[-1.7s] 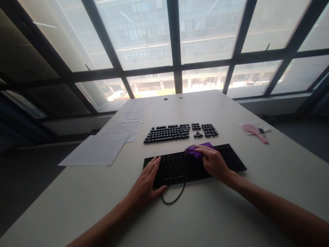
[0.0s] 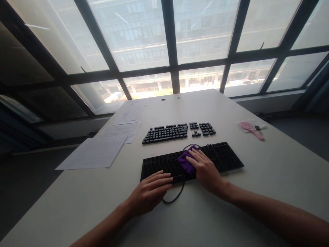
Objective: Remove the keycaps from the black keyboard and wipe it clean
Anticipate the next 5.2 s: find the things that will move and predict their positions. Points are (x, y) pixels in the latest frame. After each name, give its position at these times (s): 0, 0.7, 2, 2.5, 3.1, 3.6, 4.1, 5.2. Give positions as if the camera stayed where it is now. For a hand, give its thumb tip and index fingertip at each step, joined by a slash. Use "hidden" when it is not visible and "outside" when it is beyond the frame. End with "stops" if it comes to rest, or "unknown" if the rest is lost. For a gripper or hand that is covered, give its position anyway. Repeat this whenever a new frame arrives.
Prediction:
purple cleaning cloth: (188, 160) (210, 167) (222, 156) (223, 152) (220, 145) (224, 149) (228, 154) (230, 146)
left hand: (163, 191)/(173, 188) (204, 181)/(207, 162) (201, 179)/(209, 171) (200, 179)/(209, 171) (202, 179)/(210, 170) (200, 178)/(209, 170) (199, 178)/(209, 170) (200, 176)/(209, 170)
right hand: (196, 165)/(184, 158) (216, 172)/(204, 172) (235, 161)/(219, 157) (235, 156)/(223, 148) (230, 151)/(220, 140) (233, 154)/(223, 146) (232, 162)/(223, 153) (240, 150)/(228, 143)

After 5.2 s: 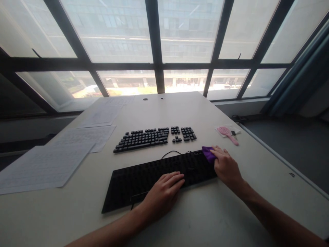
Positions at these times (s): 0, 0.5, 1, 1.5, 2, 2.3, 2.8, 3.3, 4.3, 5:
purple cleaning cloth: (209, 154) (209, 157) (203, 177) (205, 164) (217, 162) (213, 162) (203, 165) (200, 163) (177, 164) (193, 160)
left hand: (178, 190)/(187, 182) (178, 189)/(187, 182) (179, 186)/(183, 183) (178, 187)/(183, 182) (178, 188)/(183, 183) (178, 188)/(183, 182) (179, 187)/(183, 182) (178, 187)/(183, 182) (178, 188)/(182, 185) (178, 189)/(179, 187)
right hand: (218, 159)/(207, 150) (216, 162)/(206, 152) (210, 185)/(195, 183) (211, 174)/(199, 166) (223, 154)/(216, 147) (216, 154)/(212, 147) (206, 178)/(198, 160) (210, 174)/(197, 170) (181, 168)/(173, 167) (194, 171)/(186, 166)

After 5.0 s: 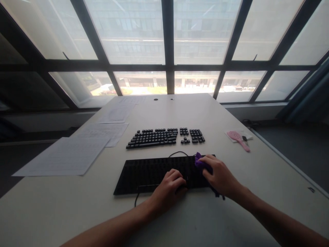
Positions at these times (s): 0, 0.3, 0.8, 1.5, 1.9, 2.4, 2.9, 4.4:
purple cleaning cloth: (202, 163) (217, 161) (222, 165) (200, 179) (205, 180) (184, 168) (148, 159) (146, 165)
left hand: (185, 189)/(187, 187) (184, 189)/(186, 187) (184, 189)/(186, 187) (185, 189)/(186, 187) (186, 188)/(186, 187) (175, 187)/(179, 179) (125, 201)/(120, 166) (126, 198)/(119, 167)
right hand: (203, 173)/(194, 168) (221, 170)/(213, 164) (226, 175)/(217, 165) (210, 191)/(197, 182) (212, 188)/(205, 187) (192, 174)/(184, 166) (158, 165)/(149, 162) (156, 170)/(148, 167)

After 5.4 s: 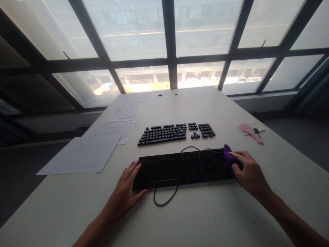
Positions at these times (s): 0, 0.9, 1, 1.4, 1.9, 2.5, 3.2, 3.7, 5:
purple cleaning cloth: (231, 158) (185, 173) (203, 171) (241, 177) (115, 187) (69, 211) stops
left hand: (143, 187)/(140, 165) (185, 177)/(187, 176) (202, 176)/(204, 173) (251, 197)/(244, 167) (113, 184)/(115, 170) (127, 176)/(131, 165) (130, 165)/(133, 161) stops
right hand: (233, 161)/(226, 152) (193, 181)/(182, 178) (211, 179)/(200, 174) (242, 179)/(237, 171) (200, 189)/(194, 184) (210, 177)/(203, 175) (209, 176)/(201, 175) (208, 174)/(199, 173) (203, 182)/(195, 178)

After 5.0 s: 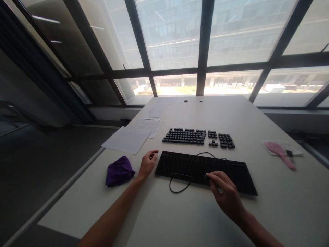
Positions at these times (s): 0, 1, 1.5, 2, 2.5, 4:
small black keycap: (163, 141) (163, 142) (160, 150) (157, 170) stops
small black keycap: (167, 141) (167, 142) (165, 146) (163, 171) stops
left hand: (157, 154)/(159, 152) (163, 143)/(165, 142) (159, 150)/(160, 149) (156, 171)/(158, 169) (157, 172)/(159, 171) (158, 172)/(159, 172)
right hand: (213, 183)/(206, 177) (167, 141)/(167, 143) (166, 146)/(165, 146) (163, 171)/(162, 171) (163, 172)/(162, 172) (162, 173)/(163, 174)

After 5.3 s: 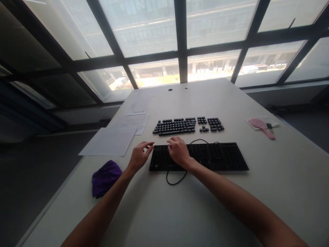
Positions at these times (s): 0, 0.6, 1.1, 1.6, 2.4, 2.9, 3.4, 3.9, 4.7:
black spacebar keycap: (169, 134) (168, 135) (172, 144) (178, 155) (176, 162) (175, 166) (175, 166) (176, 168) (177, 169)
small black keycap: (160, 134) (160, 137) (162, 158) (162, 166) (163, 167) hidden hidden hidden hidden
left hand: (153, 146)/(155, 143) (161, 137)/(162, 136) (162, 157)/(162, 155) (162, 167)/(162, 166) (162, 168)/(163, 169) (168, 166)/(171, 164) (168, 166)/(170, 164) (168, 168)/(172, 168) (165, 170)/(168, 169)
right hand: (169, 145)/(167, 143) (174, 135)/(173, 136) (178, 147)/(177, 146) (184, 158)/(182, 157) (182, 163)/(180, 163) (180, 165)/(178, 166) (183, 165)/(180, 166) (184, 167)/(184, 172) (192, 173)/(187, 169)

